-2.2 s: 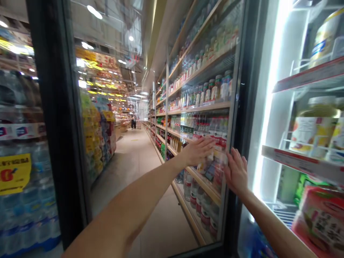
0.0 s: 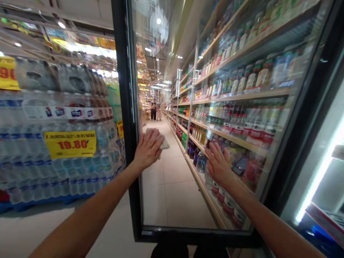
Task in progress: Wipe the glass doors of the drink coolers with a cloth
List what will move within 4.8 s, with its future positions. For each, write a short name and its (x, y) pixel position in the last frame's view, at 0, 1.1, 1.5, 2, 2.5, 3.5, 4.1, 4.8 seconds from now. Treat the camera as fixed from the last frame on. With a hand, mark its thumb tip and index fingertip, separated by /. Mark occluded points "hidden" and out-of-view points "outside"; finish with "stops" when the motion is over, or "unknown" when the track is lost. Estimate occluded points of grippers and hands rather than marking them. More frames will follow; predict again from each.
white cloth: (157, 140) (158, 107) (175, 100) (215, 113) (210, 109) (238, 107) (184, 110) (158, 92)
left hand: (161, 155)/(166, 144) (169, 113)/(165, 96) (179, 107)/(177, 88) (214, 119)/(220, 104) (207, 122)/(201, 97) (197, 128)/(193, 107) (167, 126)/(161, 107) (140, 123)/(130, 103)
right hand: (208, 162)/(204, 151) (219, 134)/(221, 119) (236, 127)/(245, 113) (239, 131)/(245, 116) (207, 118)/(206, 104) (233, 117)/(238, 105) (188, 119)/(187, 105) (160, 108)/(153, 95)

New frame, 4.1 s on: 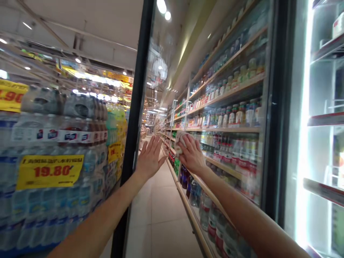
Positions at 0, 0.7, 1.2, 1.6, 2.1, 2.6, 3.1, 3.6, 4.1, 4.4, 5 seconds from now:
white cloth: (182, 141) (161, 127) (161, 168) (189, 165) (197, 175) (213, 161) (232, 164) (214, 183) (209, 185) (233, 187) (222, 199)
left hand: (166, 155)/(163, 139) (143, 152)/(138, 136) (151, 155)/(149, 139) (172, 171)/(171, 155) (175, 181)/(172, 165) (180, 189)/(175, 172) (179, 189)/(176, 174) (179, 189)/(176, 174) (179, 191)/(176, 175) (180, 191)/(176, 175) (180, 201)/(177, 184)
right hand: (185, 150)/(184, 138) (162, 139)/(157, 128) (168, 169)/(158, 163) (193, 169)/(184, 161) (201, 178)/(193, 170) (210, 176)/(205, 166) (230, 180)/(230, 166) (216, 195)/(211, 182) (211, 196)/(207, 183) (228, 198)/(230, 185) (218, 208)/(214, 195)

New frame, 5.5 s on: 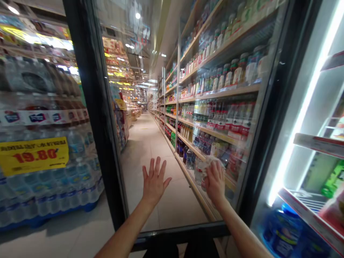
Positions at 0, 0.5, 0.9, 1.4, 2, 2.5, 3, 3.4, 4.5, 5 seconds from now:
white cloth: (210, 166) (222, 167) (207, 163) (217, 149) (182, 156) (141, 160) (127, 117) (134, 92) (245, 93) (212, 76)
left hand: (168, 174)/(165, 162) (169, 175)/(166, 162) (169, 175)/(166, 162) (168, 174)/(166, 162) (159, 172)/(158, 159) (125, 180)/(121, 165) (119, 167)/(113, 152) (127, 142)/(120, 123) (154, 115)/(148, 96) (152, 115)/(148, 100)
right hand: (209, 176)/(207, 165) (209, 177)/(210, 166) (200, 172)/(198, 161) (204, 162)/(205, 150) (185, 162)/(178, 153) (141, 171)/(131, 165) (125, 138)/(117, 129) (136, 111)/(124, 97) (232, 107)/(241, 92) (208, 91)/(207, 74)

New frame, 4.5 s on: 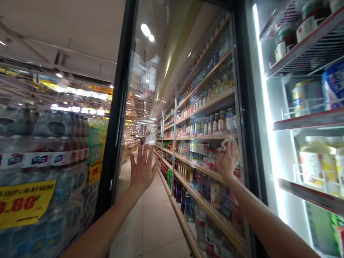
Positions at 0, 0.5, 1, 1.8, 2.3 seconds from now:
white cloth: (227, 143) (201, 131) (183, 128) (178, 132) (173, 136)
left hand: (156, 162)/(153, 147) (154, 162)/(153, 149) (180, 146)/(181, 133) (185, 145)/(184, 133) (177, 144)/(177, 133)
right hand: (220, 153)/(224, 142) (199, 142)/(197, 130) (182, 137)/(187, 120) (198, 140)/(201, 129) (198, 141)/(200, 130)

